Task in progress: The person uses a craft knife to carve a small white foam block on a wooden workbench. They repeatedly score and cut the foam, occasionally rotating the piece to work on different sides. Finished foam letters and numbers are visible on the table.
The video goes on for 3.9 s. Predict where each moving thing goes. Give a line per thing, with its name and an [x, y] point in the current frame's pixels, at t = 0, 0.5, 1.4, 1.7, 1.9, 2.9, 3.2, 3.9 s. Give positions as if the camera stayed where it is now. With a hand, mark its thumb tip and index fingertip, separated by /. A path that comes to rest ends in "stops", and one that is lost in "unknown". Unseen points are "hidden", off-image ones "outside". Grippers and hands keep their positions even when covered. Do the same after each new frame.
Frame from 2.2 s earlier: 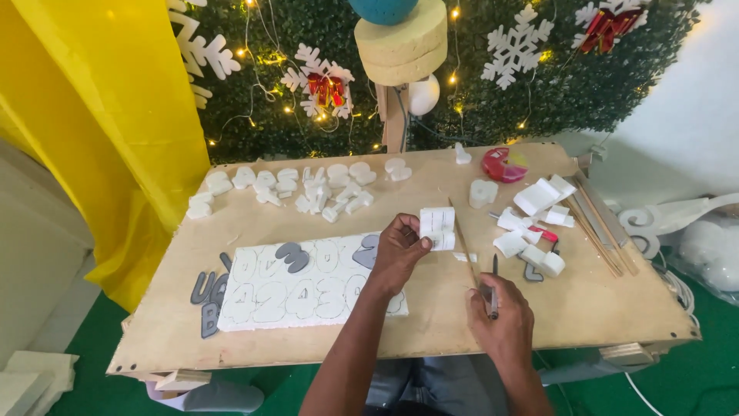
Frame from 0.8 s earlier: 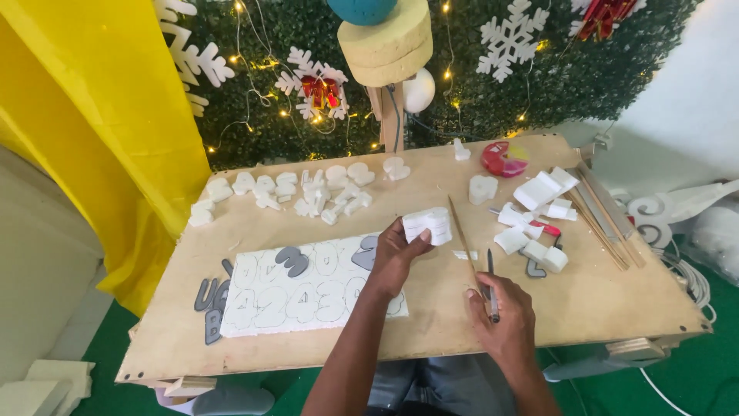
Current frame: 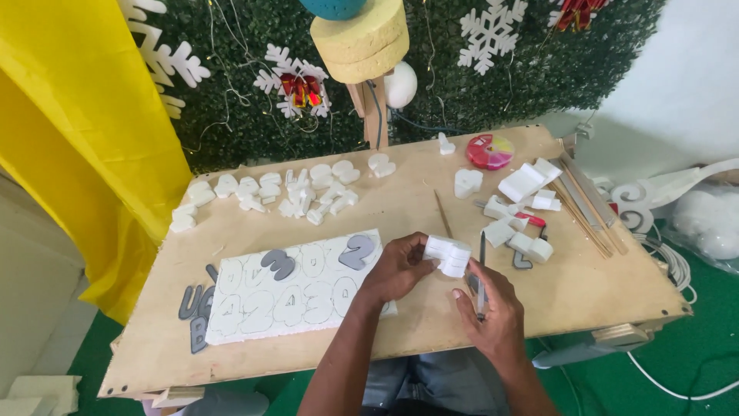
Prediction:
small white foam block: [447, 255] [444, 243] [458, 273] [452, 281] [452, 281] [456, 271] [454, 266] [452, 266]
left hand: [438, 261]/[439, 254] [434, 252]/[428, 227] [449, 278]/[436, 269] [446, 265]/[440, 265] [447, 271]/[449, 259] [449, 275]/[448, 252] [444, 264]/[448, 245] [438, 255]/[441, 251]

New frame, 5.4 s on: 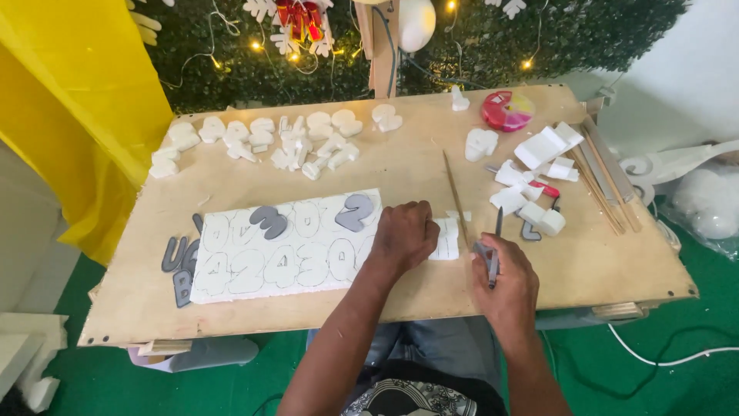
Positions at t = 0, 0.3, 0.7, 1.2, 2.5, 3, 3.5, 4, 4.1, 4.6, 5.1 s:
small white foam block: [445, 238] [445, 239] [444, 239] [444, 239] [431, 257] stops
thin wooden stick: [456, 200] [456, 200] [463, 196] [435, 203] [428, 212] stops
gray pen-like craft knife: [495, 247] [492, 252] [506, 253] [477, 279] [463, 256] stops
left hand: [425, 222]/[427, 224] [424, 223]/[424, 226] [425, 209]/[432, 201] [439, 205]/[427, 193] [421, 213]/[435, 199] [425, 213]/[437, 198] [430, 217]/[441, 199] stops
right hand: [479, 253]/[485, 236] [469, 259]/[479, 245] [491, 253]/[495, 244] [457, 282]/[460, 275] [446, 267]/[449, 247] stops

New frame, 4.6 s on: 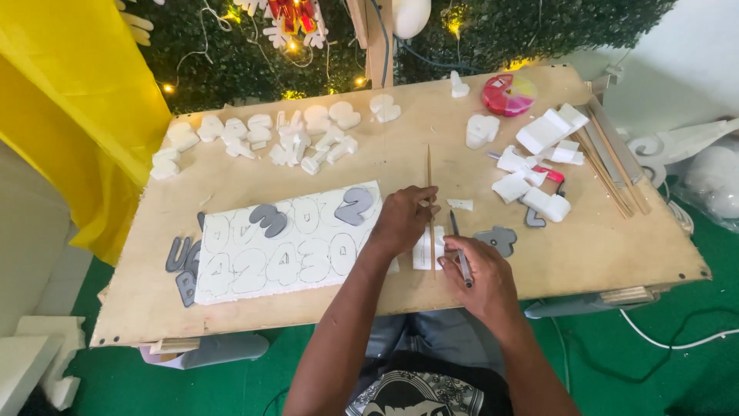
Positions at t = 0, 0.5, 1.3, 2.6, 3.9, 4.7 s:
gray pen-like craft knife: [460, 247] [460, 247] [476, 243] [456, 236] [456, 254] [460, 247]
right hand: [443, 261]/[447, 239] [444, 260]/[446, 238] [468, 245]/[460, 224] [443, 250]/[443, 224] [443, 257]/[439, 245] [447, 246]/[442, 247]

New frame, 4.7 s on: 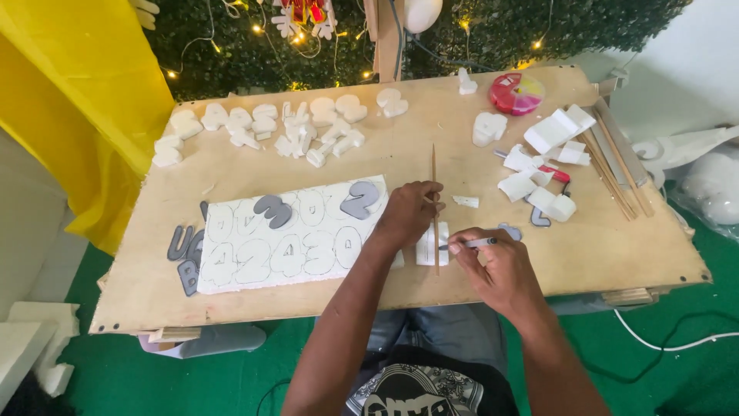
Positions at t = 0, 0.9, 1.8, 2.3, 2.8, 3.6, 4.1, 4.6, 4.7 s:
small white foam block: [432, 245] [432, 245] [432, 245] [432, 245] [446, 232] [470, 231] [458, 233] stops
thin wooden stick: [435, 209] [429, 202] [423, 197] [425, 195] [422, 199] [437, 192] stops
gray pen-like craft knife: [469, 244] [480, 245] [474, 244] [473, 242] [470, 238] [497, 230] [500, 227] [501, 219] [498, 220]
left hand: [435, 205]/[438, 188] [425, 197]/[439, 182] [418, 187]/[435, 182] [419, 188]/[437, 185] [420, 187]/[435, 179] [457, 218]/[450, 185] stops
right hand: [455, 243]/[450, 243] [470, 247]/[464, 231] [459, 251]/[460, 232] [455, 254]/[460, 229] [452, 254]/[458, 226] [492, 239]/[493, 223] [480, 241]/[493, 217] [462, 247]/[491, 211] [461, 248]/[489, 212]

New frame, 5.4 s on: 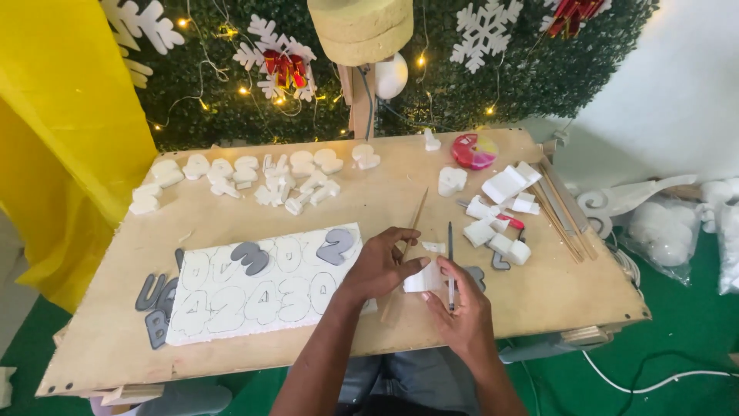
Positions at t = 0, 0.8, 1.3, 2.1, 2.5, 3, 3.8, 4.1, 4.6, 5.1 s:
small white foam block: [423, 275] [422, 276] [426, 276] [415, 284] stops
thin wooden stick: [405, 252] [401, 252] [397, 248] [400, 233] stops
gray pen-like craft knife: [450, 266] [451, 273] [452, 272] [445, 276] stops
left hand: [427, 259]/[419, 237] [416, 244]/[415, 230] [405, 239]/[410, 229] [403, 242]/[407, 220] [406, 244]/[407, 225] [392, 241]/[403, 226] [405, 244]/[409, 230] stops
right hand: [426, 293]/[441, 259] [421, 297]/[444, 263] [419, 294]/[443, 262] [428, 292]/[434, 271] stops

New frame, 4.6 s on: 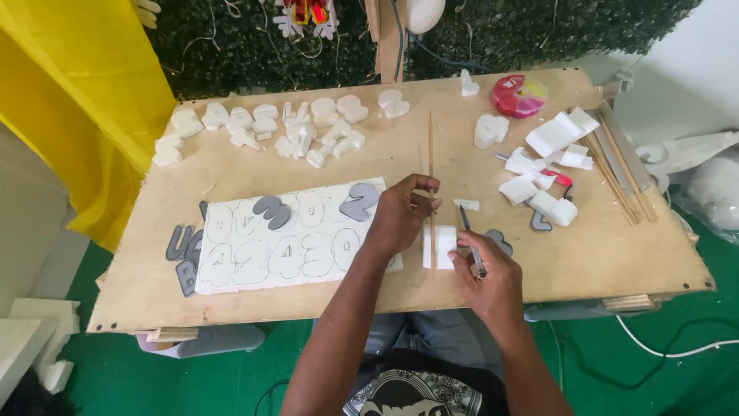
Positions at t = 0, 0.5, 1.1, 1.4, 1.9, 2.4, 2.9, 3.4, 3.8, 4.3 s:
gray pen-like craft knife: [471, 240] [472, 241] [471, 241] [470, 241] [470, 240] [471, 241] [471, 243] [480, 240] [469, 252] [455, 270]
right hand: [451, 253]/[460, 232] [452, 254]/[461, 233] [452, 253]/[461, 232] [452, 253]/[460, 233] [451, 253]/[460, 232] [452, 254]/[459, 233] [452, 254]/[461, 234] [471, 249]/[470, 230] [464, 257]/[458, 239] [449, 284]/[447, 263]

